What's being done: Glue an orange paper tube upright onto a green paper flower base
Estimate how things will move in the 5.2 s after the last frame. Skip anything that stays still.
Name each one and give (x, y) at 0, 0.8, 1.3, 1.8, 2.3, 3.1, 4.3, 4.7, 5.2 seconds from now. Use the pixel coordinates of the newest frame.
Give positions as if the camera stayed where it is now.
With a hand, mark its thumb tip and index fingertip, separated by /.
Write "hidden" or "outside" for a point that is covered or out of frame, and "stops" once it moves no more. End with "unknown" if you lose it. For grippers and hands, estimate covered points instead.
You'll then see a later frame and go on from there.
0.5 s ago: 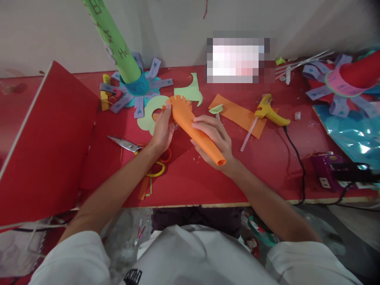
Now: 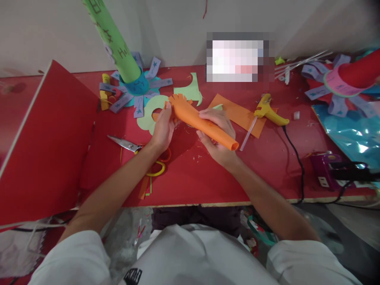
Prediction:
orange paper tube with fringed end: (202, 124) (206, 121) (208, 118) (211, 118) (221, 109) (215, 116) (215, 115) (219, 111) (218, 110)
left hand: (172, 100)/(184, 101) (172, 102)/(182, 100) (173, 104)/(182, 101) (173, 103)/(184, 103) (178, 106)/(176, 114) (185, 124)/(180, 130) (187, 125)/(182, 132) (190, 119)/(178, 134) (191, 120)/(181, 132)
right hand: (199, 132)/(200, 120) (202, 128)/(203, 116) (204, 126)/(205, 114) (206, 125)/(206, 113) (236, 102)/(231, 105) (235, 100)/(222, 108) (231, 103)/(222, 109) (242, 99)/(227, 108) (235, 103)/(229, 104)

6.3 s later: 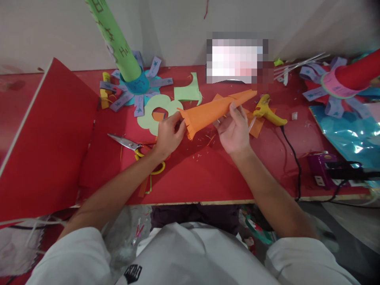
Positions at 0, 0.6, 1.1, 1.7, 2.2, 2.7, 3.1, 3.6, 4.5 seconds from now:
orange paper tube with fringed end: (214, 112) (216, 112) (215, 114) (214, 113) (220, 110) (215, 114) (218, 114) (218, 116) (219, 118)
left hand: (189, 119)/(181, 127) (185, 121)/(180, 130) (188, 124)/(181, 130) (188, 128)/(181, 133) (190, 120)/(181, 128) (186, 126)/(186, 130) (191, 119)/(183, 131) (199, 131)/(194, 129) (200, 139)/(202, 130)
right hand: (233, 102)/(230, 102) (236, 100)/(229, 104) (232, 101)/(223, 103) (230, 103)/(220, 104) (240, 100)/(234, 103) (232, 105)/(228, 107) (238, 100)/(229, 104) (239, 99)/(227, 105) (236, 99)/(222, 108)

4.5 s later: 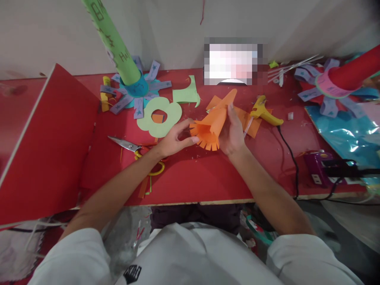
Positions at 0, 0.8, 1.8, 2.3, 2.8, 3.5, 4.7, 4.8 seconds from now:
orange paper tube with fringed end: (216, 120) (215, 120) (212, 120) (212, 120) (212, 118) (218, 112) (209, 115) (201, 116)
left hand: (198, 140)/(200, 131) (195, 134)/(194, 133) (202, 144)/(199, 145) (207, 164)/(205, 146) (203, 146)/(204, 147) (195, 134)/(201, 133) (182, 124)/(173, 107) (179, 123)/(173, 108)
right hand: (232, 100)/(220, 109) (226, 101)/(220, 112) (216, 107)/(215, 116) (215, 108)/(214, 113) (215, 107)/(217, 110) (221, 106)/(221, 108) (224, 105)/(216, 103) (222, 106)/(215, 104)

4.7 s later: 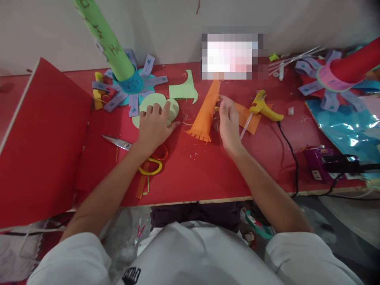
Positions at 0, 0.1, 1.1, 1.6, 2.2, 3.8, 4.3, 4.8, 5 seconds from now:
orange paper tube with fringed end: (207, 112) (197, 113) (197, 113) (197, 113) (189, 103) (198, 82) stops
light green paper flower with center hole: (156, 108) (156, 109) (166, 112) (167, 112) (170, 101) (180, 108) (155, 133) (184, 69) (192, 84)
left hand: (179, 121)/(170, 104) (176, 121)/(169, 106) (177, 115)/(173, 106) (179, 123)/(178, 111) (177, 121)/(185, 107) (183, 133)/(183, 135) unknown
right hand: (223, 101)/(214, 99) (221, 102)/(213, 100) (203, 114)/(201, 113) (203, 116)/(199, 116) (192, 123)/(189, 106) (217, 117)/(199, 117) (189, 145)/(188, 148) (228, 80)/(220, 86) (226, 97)/(220, 101)

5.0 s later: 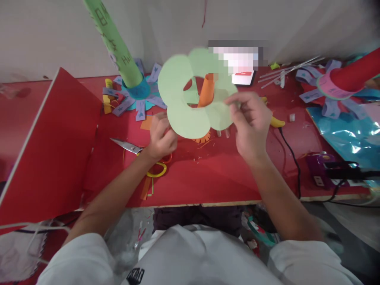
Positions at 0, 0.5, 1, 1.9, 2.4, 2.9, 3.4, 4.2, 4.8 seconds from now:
orange paper tube with fringed end: (206, 93) (206, 93) (206, 93) (193, 113) (200, 120) (196, 113) (190, 112) (207, 114) (196, 114)
light green paper flower with center hole: (198, 92) (202, 135) (196, 140) (197, 139) (192, 142) (192, 143) (198, 140) (199, 144) (197, 145)
slim silver craft knife: (217, 120) (217, 120) (217, 120) (221, 120) (225, 122) stops
left hand: (179, 132)/(177, 131) (188, 125)/(191, 112) (196, 140)/(193, 119) (201, 136)/(198, 113) (194, 146)/(197, 122) (193, 143)/(194, 123) (198, 141)/(200, 125) (204, 134)/(196, 122) (203, 144)/(200, 129)
right hand: (230, 105)/(225, 108) (219, 129)/(218, 115) (196, 144)/(196, 125) (230, 126)/(219, 123) (195, 146)/(194, 127) (197, 146)/(195, 126) (200, 138)/(197, 118) (205, 136)/(208, 109) (199, 137)/(199, 123)

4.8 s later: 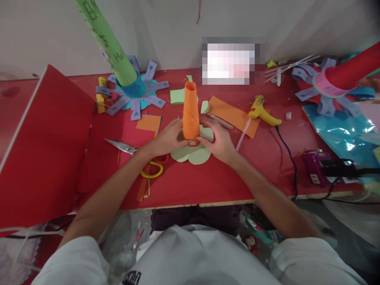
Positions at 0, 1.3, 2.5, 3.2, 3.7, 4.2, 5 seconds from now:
orange paper tube with fringed end: (191, 113) (200, 114) (200, 114) (238, 106) (211, 146) (208, 138) (192, 132)
light green paper flower with center hole: (193, 145) (196, 144) (194, 140) (202, 134) (216, 135) (215, 131) (199, 124)
left hand: (199, 144)/(196, 128) (197, 147)/(196, 124) (192, 128)/(194, 111) (188, 129)/(193, 120) (196, 138)/(193, 132) (196, 150)/(188, 131) (175, 132)/(182, 122)
right hand: (195, 137)/(195, 122) (199, 148)/(198, 126) (198, 145)/(198, 127) (223, 120)/(219, 110) (226, 119)/(205, 124) (225, 122)/(204, 121) (210, 144)/(208, 138)

